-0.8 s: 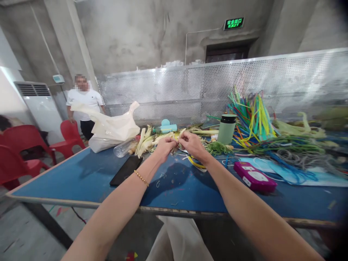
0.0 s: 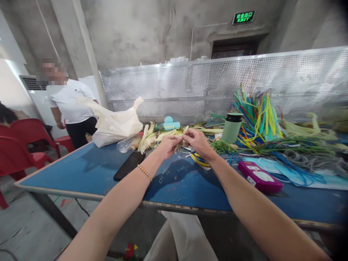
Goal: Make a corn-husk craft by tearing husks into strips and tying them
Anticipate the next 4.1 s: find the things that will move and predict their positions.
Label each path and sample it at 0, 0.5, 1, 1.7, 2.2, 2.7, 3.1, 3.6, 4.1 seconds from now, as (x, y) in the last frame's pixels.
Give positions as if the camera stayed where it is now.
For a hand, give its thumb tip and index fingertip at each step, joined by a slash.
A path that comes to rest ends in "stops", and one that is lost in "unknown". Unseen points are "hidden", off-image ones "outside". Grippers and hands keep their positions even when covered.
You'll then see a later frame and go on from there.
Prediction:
left hand: (187, 138)/(182, 141) (187, 138)/(184, 141) (185, 142)/(181, 145) (191, 144)/(184, 148) (191, 145)/(184, 149) (185, 140)/(180, 140) (184, 141)/(180, 140) (185, 140)/(181, 140) (183, 138)/(178, 142)
right hand: (182, 136)/(186, 139) (182, 136)/(184, 138) (185, 134)/(184, 136) (183, 138)/(183, 141) (183, 138)/(183, 141) (189, 129)/(189, 133) (182, 138)/(183, 140) stops

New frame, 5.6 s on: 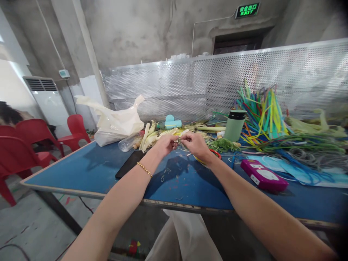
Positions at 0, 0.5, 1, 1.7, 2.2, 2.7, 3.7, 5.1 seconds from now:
left hand: (181, 138)/(178, 138) (181, 137)/(175, 139) (182, 137)/(177, 139) (184, 133)/(181, 135) (186, 134)/(182, 136) (186, 132)/(182, 136) (183, 133)/(182, 133) (188, 136)/(185, 137)
right hand: (181, 141)/(180, 143) (181, 141)/(181, 144) (182, 142)/(180, 143) (181, 135)/(184, 137) (181, 135)/(184, 138) (180, 134)/(183, 136) (192, 124)/(193, 126) (186, 133)/(188, 136)

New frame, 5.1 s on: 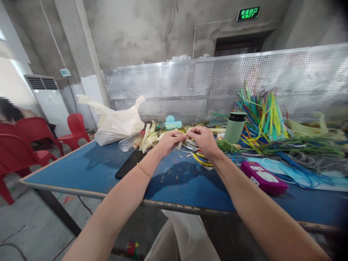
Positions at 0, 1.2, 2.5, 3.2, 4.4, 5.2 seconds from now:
right hand: (187, 134)/(189, 137) (184, 135)/(181, 132) (187, 131)/(187, 138) (187, 133)/(186, 134) stops

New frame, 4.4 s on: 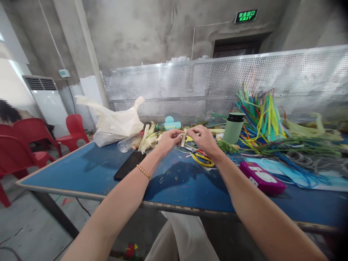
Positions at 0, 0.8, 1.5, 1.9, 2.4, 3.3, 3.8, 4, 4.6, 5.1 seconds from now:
left hand: (187, 136)/(186, 135) (187, 137)/(187, 135) (186, 135)/(184, 134) (182, 130)/(182, 136) (177, 129)/(178, 133) (185, 138)/(185, 137) (187, 138)/(186, 135) (187, 136)/(184, 134) (183, 134)/(181, 131) (184, 135)/(182, 134)
right hand: (187, 131)/(188, 136) (188, 129)/(187, 134) (184, 135)/(187, 139) (183, 137)/(184, 139) (184, 136)/(186, 138) (186, 134)/(188, 137) (186, 135)/(186, 138) (188, 132)/(189, 138) (192, 131)/(192, 135) (182, 136)/(180, 137)

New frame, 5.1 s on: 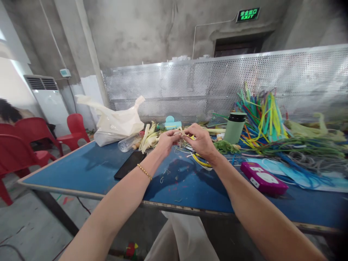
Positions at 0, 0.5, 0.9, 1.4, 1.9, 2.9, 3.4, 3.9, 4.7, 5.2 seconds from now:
left hand: (184, 135)/(182, 134) (184, 135)/(184, 132) (186, 137)/(185, 134) (188, 135)/(185, 137) (184, 136)/(183, 138) (183, 129)/(183, 137) (188, 134)/(184, 140) (190, 138)/(181, 144) (183, 134)/(181, 134) (187, 139)/(186, 137)
right hand: (183, 136)/(181, 136) (189, 131)/(186, 133) (184, 135)/(186, 137) (184, 134)/(188, 137) (181, 136)/(188, 140) (184, 133)/(187, 140) (185, 134)/(189, 139) (185, 132)/(188, 141) (185, 136)/(183, 131) (187, 131)/(187, 133)

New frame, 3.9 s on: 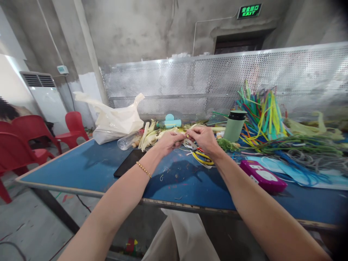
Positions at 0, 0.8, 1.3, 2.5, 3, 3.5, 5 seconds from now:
left hand: (191, 136)/(181, 142) (183, 132)/(181, 132) (188, 137)/(186, 135) (186, 139)/(183, 139) (185, 135)/(186, 133) (186, 141)/(184, 144) (184, 135)/(183, 134)
right hand: (185, 130)/(188, 139) (186, 134)/(183, 129) (188, 129)/(187, 131) (184, 135)/(186, 137) (186, 134)/(186, 131) (184, 136)/(181, 133) (183, 133)/(184, 135)

